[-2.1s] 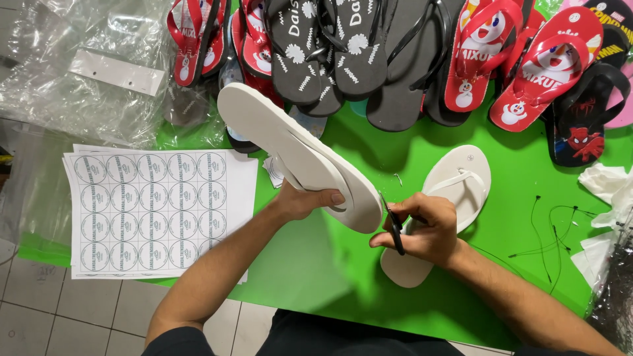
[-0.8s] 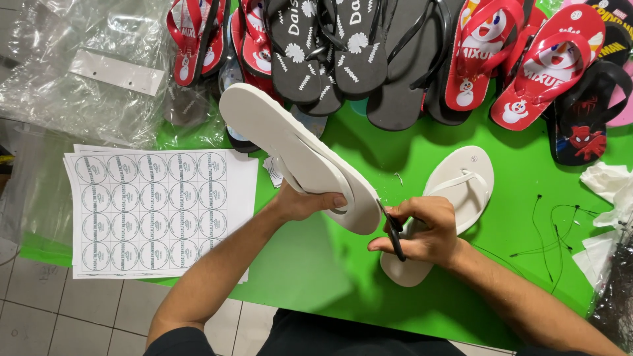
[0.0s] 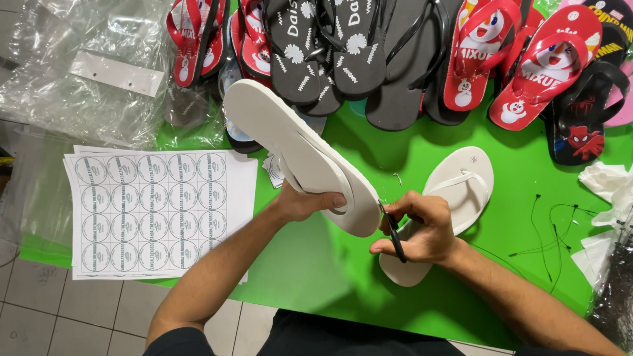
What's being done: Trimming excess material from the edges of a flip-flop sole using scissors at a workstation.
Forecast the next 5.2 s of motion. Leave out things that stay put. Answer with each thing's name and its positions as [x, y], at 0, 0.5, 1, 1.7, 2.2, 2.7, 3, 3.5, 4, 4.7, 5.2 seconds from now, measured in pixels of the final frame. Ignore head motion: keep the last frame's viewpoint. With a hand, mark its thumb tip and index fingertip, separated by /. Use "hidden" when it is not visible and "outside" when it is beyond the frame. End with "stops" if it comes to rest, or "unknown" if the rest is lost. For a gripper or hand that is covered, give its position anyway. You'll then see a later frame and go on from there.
right hand: [371, 245]/[385, 214] [378, 235]/[393, 215] [373, 243]/[387, 214] [373, 242]/[390, 214] [376, 239]/[391, 216] [372, 245]/[387, 214] [372, 243]/[388, 216] [373, 245]/[390, 216] [378, 238]/[392, 218] [374, 241]/[389, 218] [371, 247]/[385, 217]

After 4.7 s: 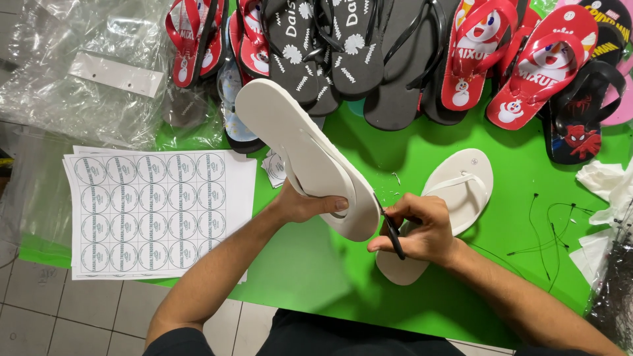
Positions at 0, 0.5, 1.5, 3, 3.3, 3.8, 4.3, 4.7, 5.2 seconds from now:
white flip-flop: [307, 159] [308, 157] [309, 156] [315, 158] [314, 158] [319, 160] stops
left hand: [342, 202]/[343, 190] [339, 201]/[341, 187] [341, 200]/[341, 184] [340, 204]/[342, 185] [342, 203]/[345, 179] [342, 207]/[346, 183] [344, 207]/[347, 182] [346, 208]/[350, 183] [347, 210]/[348, 177]

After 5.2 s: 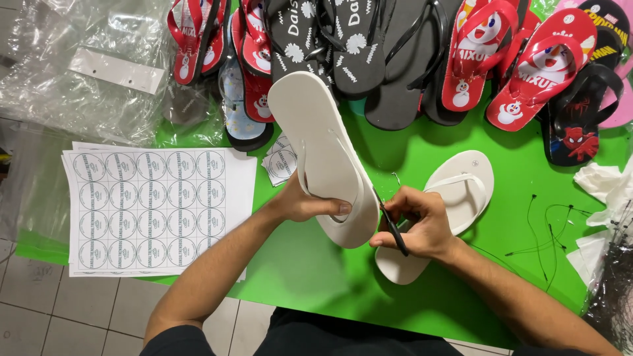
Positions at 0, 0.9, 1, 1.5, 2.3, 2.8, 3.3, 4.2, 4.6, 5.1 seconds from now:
white flip-flop: [321, 159] [323, 161] [323, 162] [324, 160] [326, 163] [326, 161] [327, 161] [334, 168] stops
black-handled scissors: [391, 222] [389, 221] [389, 221] [390, 224] [391, 224] [393, 217] [390, 217] [389, 220] [390, 214] [389, 209]
left hand: [346, 209]/[347, 176] [349, 210]/[353, 182] [347, 211]/[350, 183] [345, 209]/[350, 181] [347, 209]/[353, 181] [347, 209]/[351, 179] [349, 210]/[354, 179] [351, 216]/[358, 184] stops

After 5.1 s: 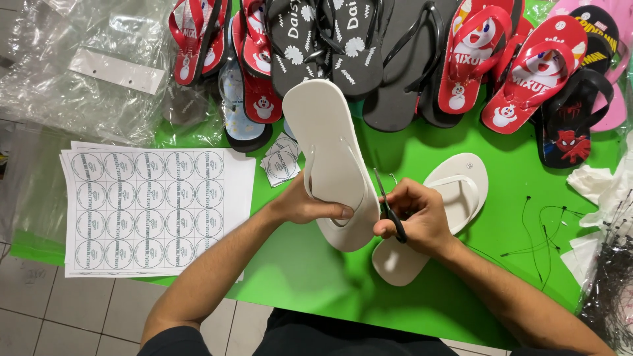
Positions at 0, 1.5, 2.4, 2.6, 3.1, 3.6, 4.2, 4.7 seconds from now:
white flip-flop: [331, 165] [319, 156] [322, 156] [323, 158] [325, 158] stops
black-handled scissors: [389, 209] [384, 221] [386, 211] [386, 218] [389, 213] [387, 206] stops
left hand: [348, 214]/[355, 185] [342, 205]/[342, 169] [345, 203]/[348, 173] [346, 206]/[350, 175] stops
right hand: [375, 229]/[384, 204] [363, 239]/[376, 209] [373, 227]/[383, 204] [364, 237]/[375, 207] [370, 234]/[378, 203] [374, 228]/[383, 201] stops

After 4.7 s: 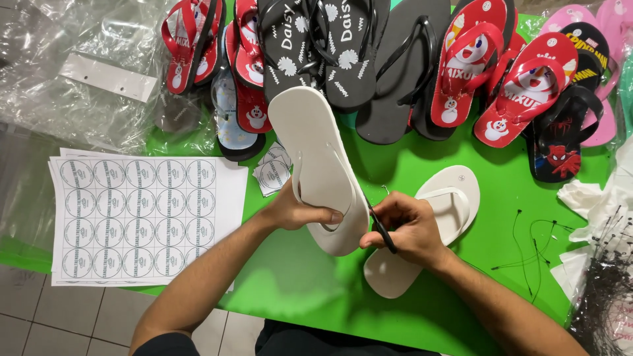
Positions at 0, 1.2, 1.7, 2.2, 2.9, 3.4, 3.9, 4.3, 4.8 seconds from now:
white flip-flop: [318, 171] [319, 173] [320, 174] [324, 177] [332, 182] [334, 183] [336, 188] [334, 185] [333, 183]
left hand: [338, 219]/[343, 189] [338, 222]/[344, 185] [336, 223]/[344, 188] [340, 225]/[348, 188] [343, 230]/[352, 199] [345, 229]/[352, 201] stops
right hand: [363, 242]/[373, 217] [355, 247]/[367, 220] [354, 253]/[363, 221] [359, 245]/[368, 214] [355, 248]/[363, 212] [365, 240]/[375, 212] [365, 249]/[373, 219] [365, 252]/[374, 218] [366, 243]/[377, 215]

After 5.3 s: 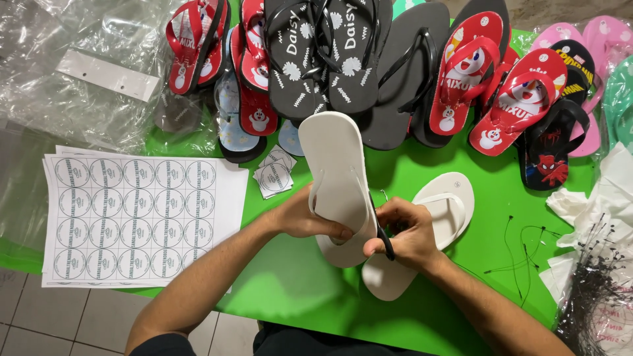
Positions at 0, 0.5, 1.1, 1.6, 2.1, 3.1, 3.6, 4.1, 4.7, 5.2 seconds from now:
right hand: [364, 251]/[372, 219] [366, 246]/[375, 217] [367, 243]/[377, 217] [361, 245]/[372, 220] [363, 247]/[372, 219] [367, 237]/[376, 214] [364, 245]/[371, 218] stops

